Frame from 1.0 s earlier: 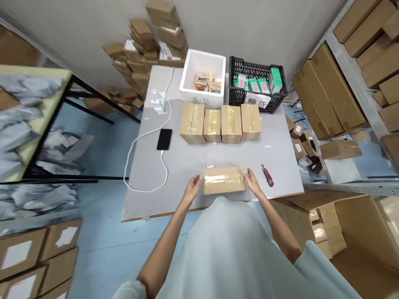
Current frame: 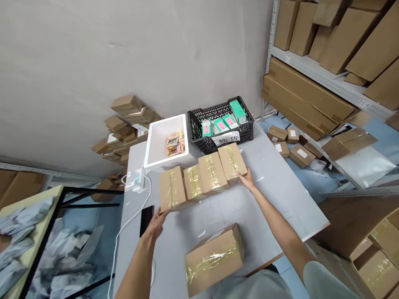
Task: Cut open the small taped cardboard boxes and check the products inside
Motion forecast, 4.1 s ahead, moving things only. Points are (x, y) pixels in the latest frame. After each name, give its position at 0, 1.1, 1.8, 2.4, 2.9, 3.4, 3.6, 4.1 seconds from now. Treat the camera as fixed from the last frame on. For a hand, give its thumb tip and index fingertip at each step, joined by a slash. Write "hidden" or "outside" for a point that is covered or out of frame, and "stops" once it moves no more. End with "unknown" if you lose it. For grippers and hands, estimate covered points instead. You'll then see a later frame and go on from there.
red and black utility knife: hidden (272, 214) (214, 265) (198, 279) (186, 287) (195, 282) (207, 273) (255, 239)
wide taped cardboard box: (172, 189) (195, 183) stops
short narrow taped cardboard box: (194, 183) (212, 173) stops
narrow taped cardboard box: (213, 173) (229, 162) stops
narrow taped cardboard box: (233, 162) (247, 152) stops
right hand: (235, 171)/(242, 166) (270, 217)/(273, 212) (221, 255)/(231, 247) (207, 267)/(217, 253) (202, 266)/(208, 258) (209, 265)/(213, 257) (226, 253)/(230, 250) (256, 237)/(260, 229)

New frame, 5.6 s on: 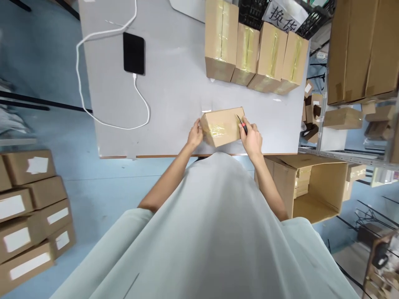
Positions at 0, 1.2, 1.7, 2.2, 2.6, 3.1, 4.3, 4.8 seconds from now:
small taped cardboard box: (223, 126) (216, 128) (217, 127) (215, 125) (218, 127) (219, 131) (221, 135) (222, 133)
red and black utility knife: (243, 125) (202, 138) (202, 137) (198, 136) (198, 135) (197, 135) (203, 146) (206, 150)
left hand: (206, 123)/(206, 117) (202, 122)/(199, 118) (201, 123)/(199, 118) (197, 120)/(198, 117) (200, 121)/(200, 118) (200, 125)/(201, 122) stops
right hand: (241, 125)/(244, 118) (202, 142)/(198, 127) (200, 143)/(200, 128) (201, 142)/(199, 130) (199, 140)/(198, 128) (202, 146)/(198, 132) (211, 157)/(206, 144) (218, 166)/(211, 150)

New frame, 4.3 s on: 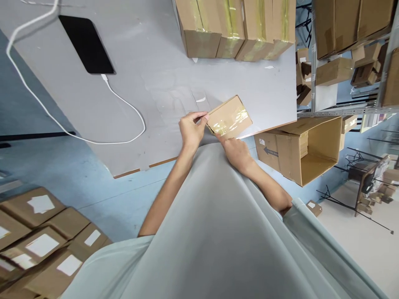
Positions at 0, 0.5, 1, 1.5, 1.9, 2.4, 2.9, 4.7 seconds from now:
small taped cardboard box: (229, 120) (229, 118) (226, 114) (223, 113) (224, 115) (225, 114) (227, 116) (221, 117)
red and black utility knife: (216, 135) (222, 138) (259, 116) (245, 107) hidden hidden hidden (242, 105)
left hand: (207, 116)/(209, 113) (205, 114)/(206, 112) (242, 111)/(240, 111) (239, 110)/(235, 110) (240, 112)/(240, 107) (242, 111)/(244, 109) (241, 111)/(243, 112) (203, 125)/(200, 118)
right hand: (229, 144)/(217, 133) (238, 150)/(225, 138) (262, 122)/(254, 109) (251, 117)/(242, 102) (252, 120)/(242, 104) (255, 124)/(248, 108) (257, 129)/(248, 113) (242, 109)/(239, 110)

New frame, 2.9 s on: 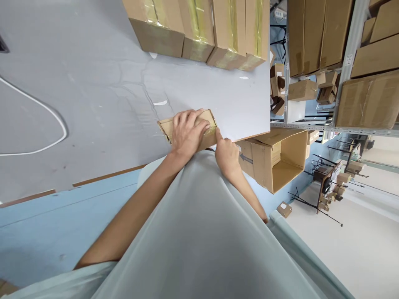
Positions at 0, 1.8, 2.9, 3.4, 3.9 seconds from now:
red and black utility knife: hidden (209, 119) (165, 133) (215, 122) (222, 120)
left hand: (207, 126)/(210, 126) (156, 139)/(153, 129) (163, 141)/(154, 132) (160, 141)/(153, 132) (161, 134)/(154, 132)
right hand: (224, 146)/(216, 128) (207, 124)/(205, 123) (172, 133)/(175, 134) (208, 128)/(212, 125) (223, 122)/(219, 122)

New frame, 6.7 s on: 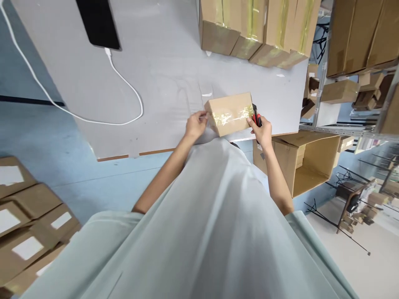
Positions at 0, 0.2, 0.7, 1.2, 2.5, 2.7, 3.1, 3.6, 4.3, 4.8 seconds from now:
red and black utility knife: (257, 116) (257, 119) (222, 124) (216, 119) (246, 125) (261, 123) (255, 115) hidden hidden (263, 131)
left hand: (210, 110)/(210, 110) (212, 103)/(209, 98) (214, 105)/(214, 99) (215, 105)/(215, 99) (223, 106)/(225, 96) (249, 119)/(251, 109) (247, 116)/(246, 111) (249, 116)/(250, 109) (252, 116)/(253, 115) (251, 117)/(253, 110)
right hand: (246, 115)/(249, 119) (250, 118)/(254, 114) (218, 127)/(219, 112) (215, 124)/(216, 113) (246, 133)/(243, 119) (260, 128)/(257, 114) (254, 121)/(252, 106) (251, 118)/(252, 100) (258, 125)/(258, 115) (263, 136)/(263, 127)

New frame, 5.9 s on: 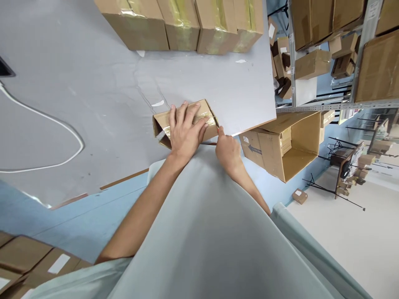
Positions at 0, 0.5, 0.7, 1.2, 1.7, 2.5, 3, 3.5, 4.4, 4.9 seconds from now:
small taped cardboard box: (186, 124) (190, 125) (189, 123) (175, 125) (192, 113) (183, 106) (171, 122) (163, 112) (171, 124) (173, 123)
red and black utility knife: (229, 120) (236, 115) (233, 111) stops
left hand: (209, 123)/(209, 119) (176, 131)/(147, 110) (172, 133)/(150, 118) (160, 136)/(142, 130) (180, 126)/(164, 121) (169, 133)/(171, 135) (171, 145)/(177, 147) (179, 144)/(181, 139) (169, 136)/(145, 119) (167, 122)/(169, 118)
right hand: (221, 140)/(219, 126) (236, 118)/(238, 107) (233, 118)/(236, 108) (215, 110)/(208, 107) (216, 108)/(209, 100) (218, 102)/(213, 101) (195, 110)/(191, 92) (170, 75)/(166, 62) (212, 116)/(204, 103) (211, 117)/(202, 103)

